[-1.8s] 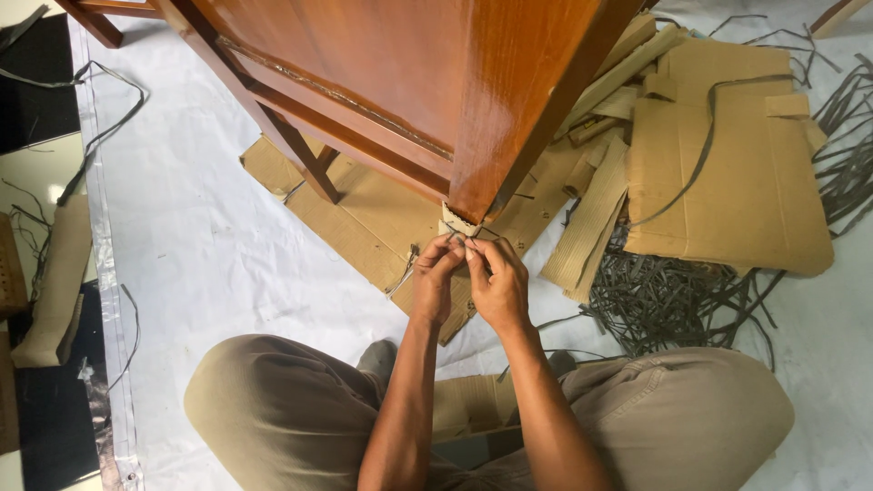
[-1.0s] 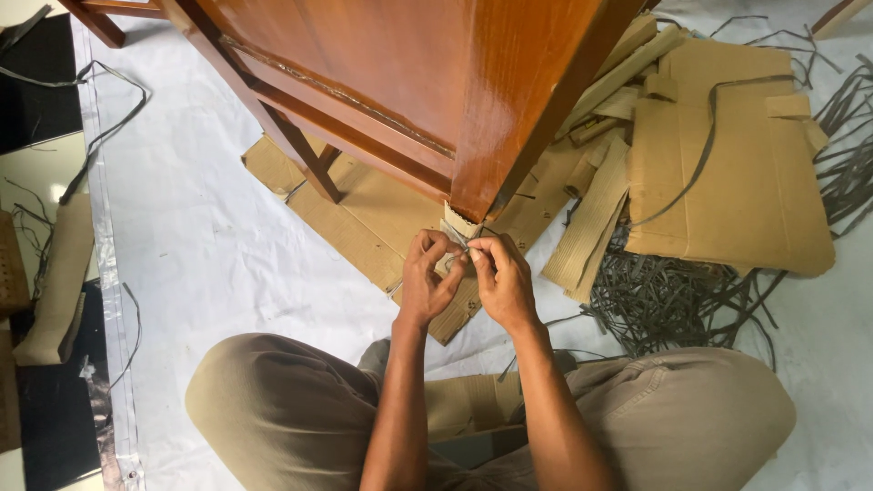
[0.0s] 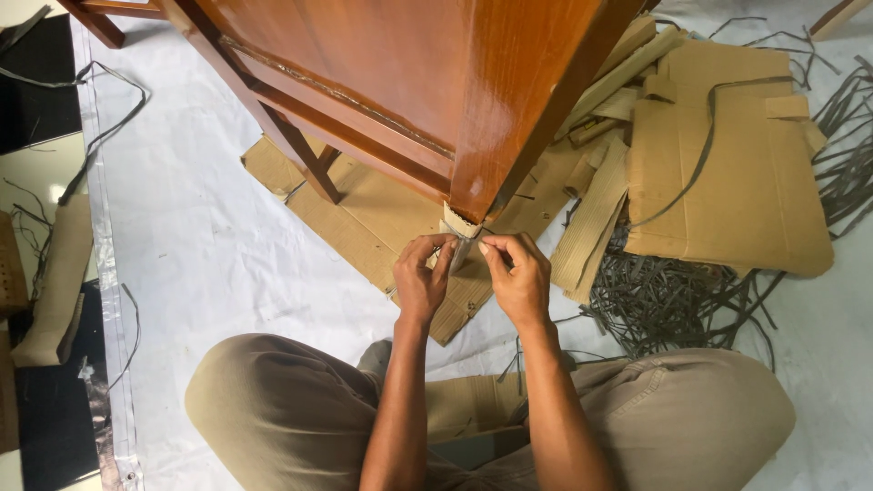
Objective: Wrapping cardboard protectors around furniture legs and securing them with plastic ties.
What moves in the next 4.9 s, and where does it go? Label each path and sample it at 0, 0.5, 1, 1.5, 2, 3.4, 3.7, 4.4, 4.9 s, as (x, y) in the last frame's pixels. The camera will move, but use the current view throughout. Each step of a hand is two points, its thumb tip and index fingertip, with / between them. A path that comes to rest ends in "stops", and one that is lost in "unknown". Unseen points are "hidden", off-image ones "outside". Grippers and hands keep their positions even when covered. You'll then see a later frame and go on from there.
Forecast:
right hand: (482, 245)/(484, 240) (488, 239)/(492, 238) (487, 243)/(494, 245) (492, 237)/(489, 242) (468, 255)/(458, 244) (471, 253)/(469, 250) (472, 249)/(477, 248) (469, 252)/(466, 246) (468, 255)/(467, 251)

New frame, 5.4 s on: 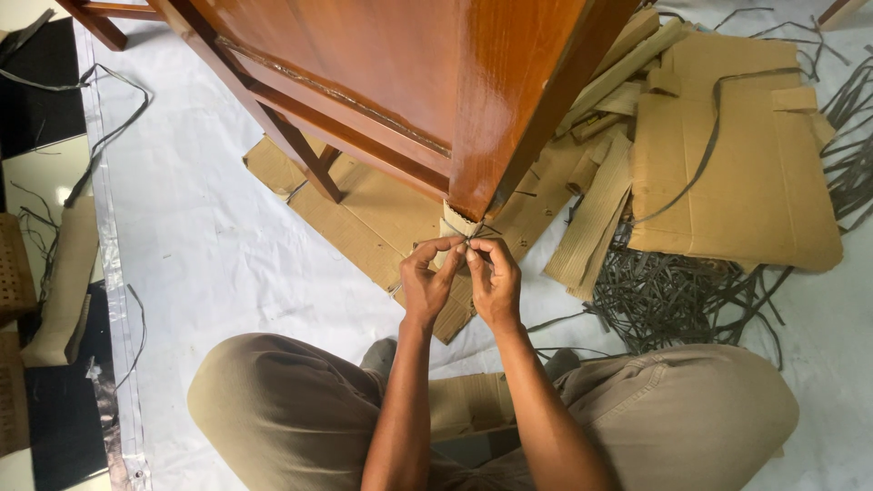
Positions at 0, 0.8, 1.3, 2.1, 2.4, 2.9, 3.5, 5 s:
black plastic tie: hidden hidden hidden hidden hidden (572, 309) (573, 310) (515, 284)
left hand: (461, 249)/(461, 244) (453, 238)/(456, 236) (453, 240)/(455, 236) (503, 287)/(501, 291) (524, 310)/(521, 309) (528, 325)/(526, 322) (527, 324)/(525, 322) (519, 273)/(518, 275)
right hand: (471, 251)/(469, 248) (485, 246)/(493, 237) (496, 240)/(506, 229) (545, 267)/(547, 263) (568, 280)/(571, 279) (620, 304)/(618, 294) (616, 296)/(625, 298) (525, 317)/(525, 315)

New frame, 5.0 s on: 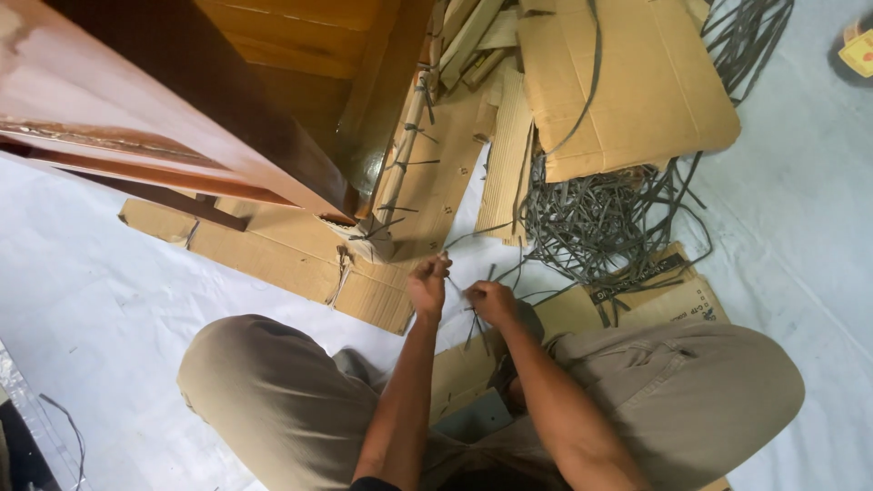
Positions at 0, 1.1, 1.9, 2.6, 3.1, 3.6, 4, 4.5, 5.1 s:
black plastic tie: (449, 266) (451, 274) (388, 228) (387, 231) (373, 251) stops
left hand: (446, 257)/(447, 258) (439, 295)/(440, 289) (347, 236)/(350, 217) (347, 237)/(350, 227) (334, 257)/(348, 255) (356, 253)/(364, 255) (354, 257)/(359, 265) (344, 257)/(344, 266) (334, 257)/(331, 265)
right hand: (470, 294)/(470, 291) (458, 224)/(459, 218) (380, 222)/(380, 224) (384, 224)/(372, 211) (390, 211)/(388, 212) (391, 241)/(391, 235) (370, 247)/(373, 248) (369, 248)/(376, 247) (378, 254)/(383, 252)

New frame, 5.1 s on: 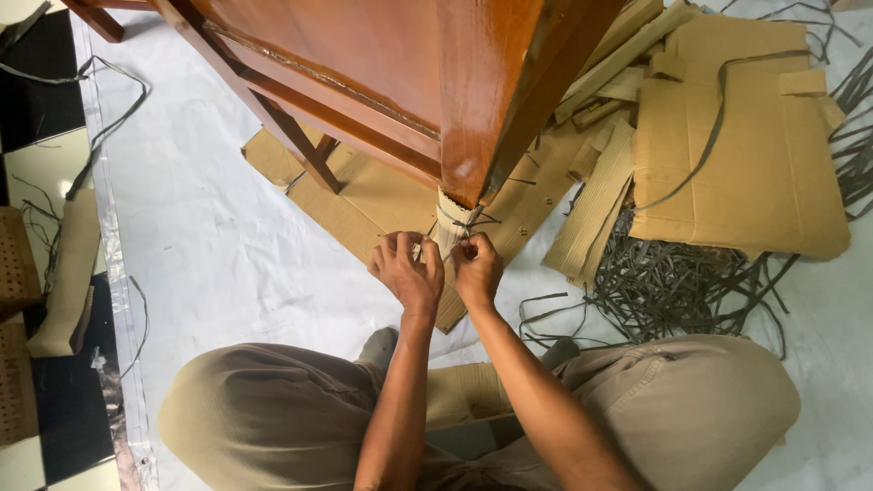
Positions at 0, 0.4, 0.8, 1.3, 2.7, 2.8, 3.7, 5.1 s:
black plastic tie: (456, 244) (440, 244) (432, 236) (434, 228) (440, 241) (445, 239) (451, 241) (458, 246)
left hand: (426, 236)/(422, 242) (439, 250)/(441, 257) (437, 245)/(440, 248) (444, 244)/(441, 245) (434, 245)/(434, 248) (433, 244)/(435, 248) (433, 246)/(434, 245) (452, 244)/(452, 245)
right hand: (456, 249)/(461, 247) (447, 241)/(455, 247) (447, 240)/(451, 247) (503, 233)/(488, 237) (475, 211)/(480, 211) (473, 211)/(475, 208) (479, 239)/(476, 241) (467, 249)/(465, 248)

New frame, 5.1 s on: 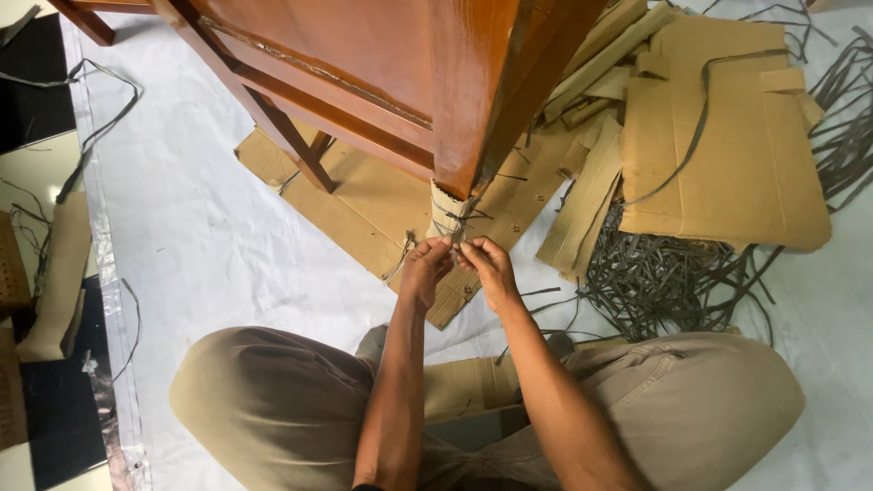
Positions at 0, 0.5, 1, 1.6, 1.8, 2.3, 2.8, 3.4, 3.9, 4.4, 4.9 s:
right hand: (463, 246)/(461, 245) (448, 258)/(448, 263) (457, 256)/(462, 245) (461, 255)/(453, 245) (461, 252)/(456, 246) (459, 248)/(460, 246) (457, 247)/(454, 244) (464, 253)/(459, 244) (473, 238)/(473, 236) (473, 239)/(473, 239) (474, 246)/(471, 246)

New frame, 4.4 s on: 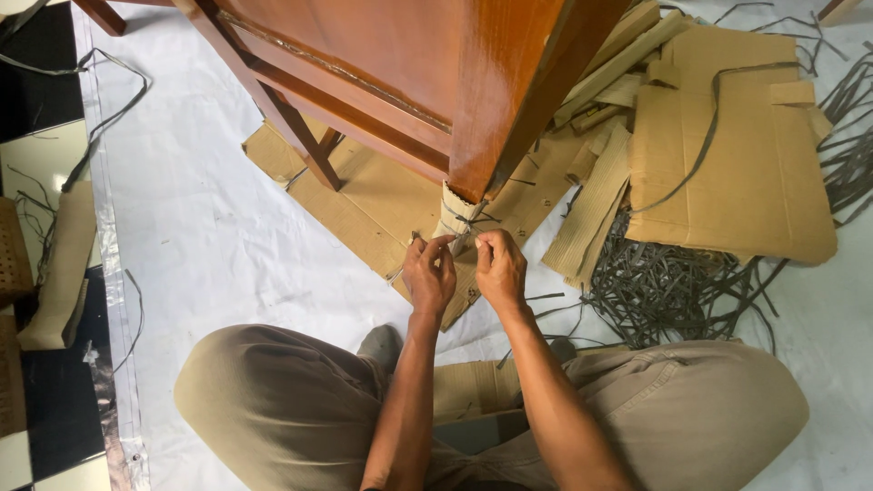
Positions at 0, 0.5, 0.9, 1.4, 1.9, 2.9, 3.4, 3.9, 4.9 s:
right hand: (479, 240)/(480, 240) (480, 248)/(477, 247) (482, 243)/(480, 242) (468, 251)/(464, 243) (463, 250)/(456, 244) stops

